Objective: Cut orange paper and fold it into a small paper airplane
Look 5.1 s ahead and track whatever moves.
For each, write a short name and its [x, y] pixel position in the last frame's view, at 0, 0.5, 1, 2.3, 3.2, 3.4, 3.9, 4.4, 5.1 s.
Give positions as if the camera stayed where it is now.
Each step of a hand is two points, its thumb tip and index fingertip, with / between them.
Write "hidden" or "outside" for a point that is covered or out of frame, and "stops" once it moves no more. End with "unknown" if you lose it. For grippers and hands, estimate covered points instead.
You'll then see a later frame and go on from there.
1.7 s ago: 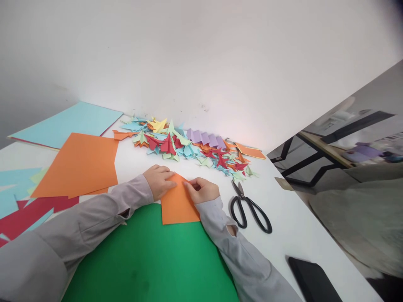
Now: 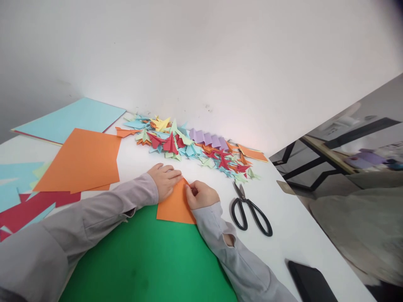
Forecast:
left hand: [172, 185]/[183, 177] [173, 185]/[180, 171] [174, 187]/[178, 178] [174, 189]/[176, 184] [174, 186]/[180, 178] stops
right hand: [188, 185]/[188, 191] [188, 185]/[188, 191] [188, 185]/[188, 191] [186, 186]/[183, 185] [178, 194]/[175, 186] [178, 196]/[175, 186] [179, 196]/[175, 187] [183, 196]/[175, 189] [182, 196]/[175, 189]

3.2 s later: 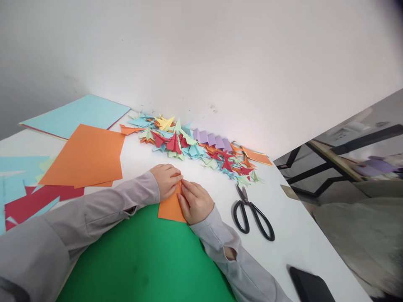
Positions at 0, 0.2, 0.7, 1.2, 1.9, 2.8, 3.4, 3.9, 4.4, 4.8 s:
right hand: [180, 194]/[177, 185] [180, 195]/[177, 186] [181, 196]/[177, 186] [185, 196]/[177, 188] [184, 196]/[178, 188] [184, 196]/[178, 187] [184, 196]/[178, 187] [183, 196]/[177, 188] [181, 196]/[178, 183] [181, 203]/[180, 186]

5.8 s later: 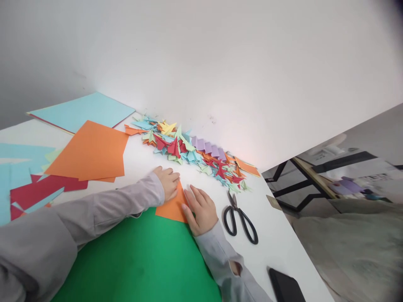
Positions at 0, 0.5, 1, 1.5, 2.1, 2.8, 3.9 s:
folded orange paper: [174, 203] [172, 206] [171, 205] [170, 204] [170, 201] [170, 200] [191, 231]
left hand: [178, 190]/[179, 180] [178, 191]/[178, 181] [178, 182]/[178, 181] [178, 184]/[179, 178] [177, 183]/[175, 174] [175, 183]/[171, 176] [175, 191]/[177, 199]
right hand: [185, 205]/[185, 191] [178, 189]/[180, 180] [178, 191]/[177, 185] [177, 196]/[177, 187] [176, 196]/[177, 187] [177, 195]/[178, 186] [183, 198]/[184, 202]

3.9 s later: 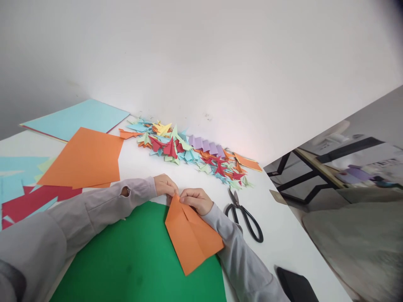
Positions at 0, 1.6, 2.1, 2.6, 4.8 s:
folded orange paper: [191, 233] [189, 232] [184, 226] [187, 232] [180, 227]

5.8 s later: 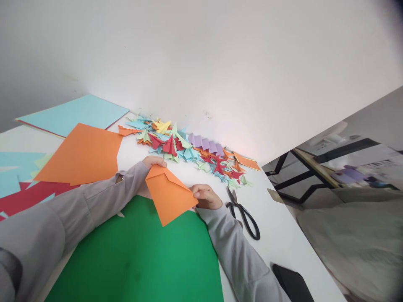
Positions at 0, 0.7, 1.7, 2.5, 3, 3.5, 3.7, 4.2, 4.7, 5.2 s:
folded orange paper: [169, 194] [192, 163] [167, 203] [169, 206] [169, 206] [169, 208] stops
left hand: [168, 163]/[161, 165] [175, 159]/[170, 161] [177, 179]/[176, 169] [172, 183]/[166, 178] [170, 181]/[169, 179] [176, 189]/[178, 188] [173, 187]/[178, 186] [173, 190]/[177, 186] [172, 190]/[177, 187] [172, 191]/[176, 189]
right hand: [194, 193]/[196, 200] [219, 174]/[199, 177] [177, 191]/[173, 185] [179, 191]/[175, 185] [178, 191]/[174, 187] [179, 191]/[175, 185] [179, 191]/[175, 183] [180, 184]/[177, 177] stops

